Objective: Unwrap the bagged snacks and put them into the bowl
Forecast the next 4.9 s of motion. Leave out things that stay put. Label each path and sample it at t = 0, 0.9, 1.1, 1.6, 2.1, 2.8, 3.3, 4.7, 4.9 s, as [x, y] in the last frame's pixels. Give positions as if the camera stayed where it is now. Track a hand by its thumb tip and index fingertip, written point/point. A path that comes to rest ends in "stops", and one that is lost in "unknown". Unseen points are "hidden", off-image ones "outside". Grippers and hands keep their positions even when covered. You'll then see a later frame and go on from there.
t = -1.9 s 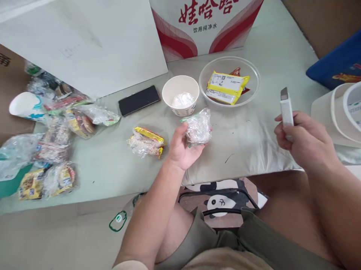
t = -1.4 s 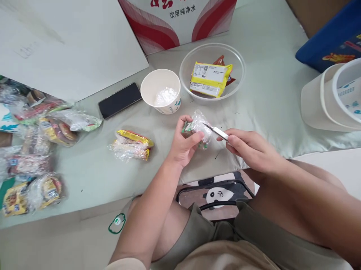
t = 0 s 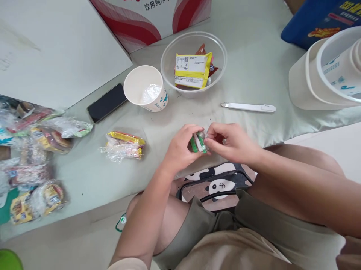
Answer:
green-edged cracker packets: [198, 143] [198, 136] [193, 137] [197, 140] [196, 141] [194, 144] [194, 137] [212, 139] [242, 101]
clear plastic wrap: [202, 143] [204, 134] [201, 135] [210, 136] [217, 136] [205, 125] [202, 121] [194, 118] [203, 130]
left hand: [208, 149]/[205, 133] [194, 136]/[196, 133] [182, 128]/[183, 131] [163, 125]/[159, 117] [176, 118]/[175, 124] [180, 130]/[179, 137] [168, 122]/[172, 129] [162, 123]/[164, 129] [164, 125]/[164, 130]
right hand: [204, 141]/[213, 143] [216, 139]/[215, 142] [219, 140]/[220, 141] [246, 110]/[248, 109] [260, 96]/[245, 96] [195, 154]/[187, 128] [196, 144]/[191, 124] [206, 145]/[208, 136] [230, 105]/[238, 79]

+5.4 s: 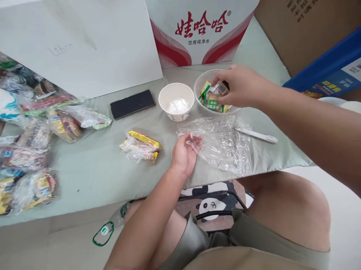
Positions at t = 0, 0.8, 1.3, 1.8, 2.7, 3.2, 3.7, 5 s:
clear plastic wrap: [220, 144] [222, 144] [222, 144] [214, 152] [221, 156] [217, 162] [224, 154] [234, 146]
small white snack stick: hidden [233, 93] [236, 101] stops
left hand: [189, 134]/[189, 139] [190, 134]/[191, 140] [191, 134]/[192, 139] [194, 151]/[195, 153] [181, 129]/[182, 134] [183, 116]/[181, 128] [178, 114]/[183, 122] [186, 137]/[175, 130]
right hand: [210, 101]/[211, 88] [234, 100]/[228, 93] [232, 94]/[238, 98] [228, 142]/[225, 132] [254, 145]/[252, 133] [246, 133]/[247, 134] [246, 137]/[251, 138] [271, 133]/[285, 128]

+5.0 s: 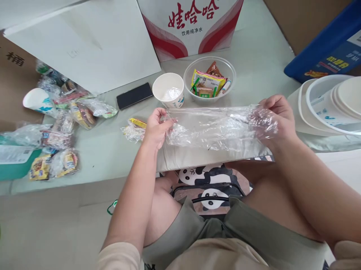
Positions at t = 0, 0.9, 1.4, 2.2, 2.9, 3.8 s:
clear plastic wrap: [217, 129] [217, 135] [204, 135] [205, 137] [200, 127] [199, 126]
left hand: [175, 122]/[164, 115] [166, 104]/[169, 105] [203, 131]/[204, 128] [180, 126]/[189, 126] [191, 126]/[189, 124] [182, 125]/[181, 115]
right hand: [252, 115]/[267, 109] [217, 120]/[226, 125] [211, 133]/[207, 124] [220, 122]/[221, 124] [205, 122]/[209, 117] [201, 130]/[208, 129]

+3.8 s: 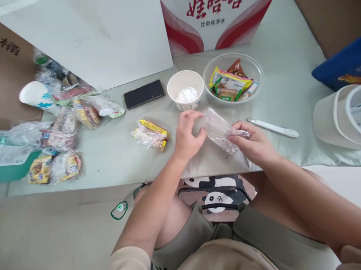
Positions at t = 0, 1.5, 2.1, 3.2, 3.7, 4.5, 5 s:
white utility knife: [274, 128] [274, 128] [274, 128] [274, 128] [269, 123] [224, 139] [270, 131]
clear plastic wrap: [221, 131] [181, 93] [184, 90] stops
yellow and red snack bars: [152, 134] [152, 134] [168, 128] [221, 135] [200, 131] [212, 128] [211, 131]
clear plastic wrap: [148, 137] [148, 137] [170, 128] [220, 133] [198, 128] [208, 127] [211, 130]
left hand: [200, 129]/[203, 119] [215, 143]/[206, 146] [214, 190]/[205, 186] [227, 146]/[218, 121] [204, 133]/[196, 116] [212, 134]/[203, 114] [212, 135]/[199, 116]
right hand: [225, 137]/[231, 135] [179, 94]/[180, 91] [176, 146]/[166, 123] [219, 136]/[223, 116] [265, 126]/[268, 119] [222, 144]/[228, 143] [268, 136]/[265, 134]

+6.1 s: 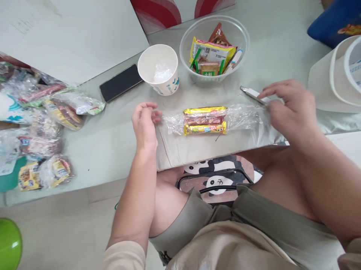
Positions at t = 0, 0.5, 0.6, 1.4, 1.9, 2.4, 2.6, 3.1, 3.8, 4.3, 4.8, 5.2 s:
yellow and red snack bars: [205, 121] [204, 122] [204, 122] [201, 121] [195, 131] [197, 134] [201, 137] [203, 138] [230, 4] [216, 39] stops
clear plastic wrap: [217, 120] [213, 119] [207, 117] [200, 119] [200, 119] [194, 138] [194, 144] [194, 146] [197, 142] [197, 142] [197, 142] [194, 135]
left hand: [154, 104]/[155, 108] [170, 101]/[171, 110] [164, 95]/[166, 105] [204, 139]/[203, 127] [186, 148]/[175, 163] [177, 130]/[182, 116] [175, 135]/[182, 119] [173, 135]/[180, 121] [173, 136]/[181, 122] [172, 136]/[181, 122] [172, 135]/[181, 121] [159, 114]/[154, 102]
right hand: [265, 98]/[255, 104] [269, 93]/[253, 96] [240, 117]/[228, 118] [212, 129]/[201, 125] [204, 136]/[197, 120] [208, 133]/[202, 128] [210, 138]/[203, 132] [208, 142]/[206, 132] [222, 48]/[235, 21] [219, 19]/[229, 6] [240, 16]/[235, 16] [234, 111]/[233, 112]

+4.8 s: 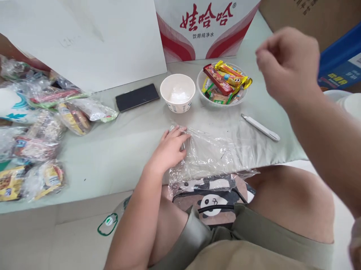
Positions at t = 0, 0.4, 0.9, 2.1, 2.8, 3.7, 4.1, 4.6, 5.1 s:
clear plastic wrap: [208, 156] [207, 151] [206, 136] [211, 139] [215, 140] [208, 140] [205, 136] [203, 166] [202, 132]
left hand: [181, 149]/[190, 137] [174, 129]/[171, 118] [176, 117]/[171, 119] [164, 127]/[162, 126] [177, 126]/[172, 127] [170, 121]/[171, 126] [168, 138]/[172, 116] [176, 145]/[181, 125] [198, 134]/[195, 131]
right hand: [250, 71]/[245, 69] [241, 133]/[239, 134] [232, 135]/[232, 129] [239, 124]/[247, 126] [237, 128]/[244, 136] [240, 130]/[237, 137] [250, 130]/[239, 133] [201, 150]/[198, 142] [213, 128]/[215, 126]

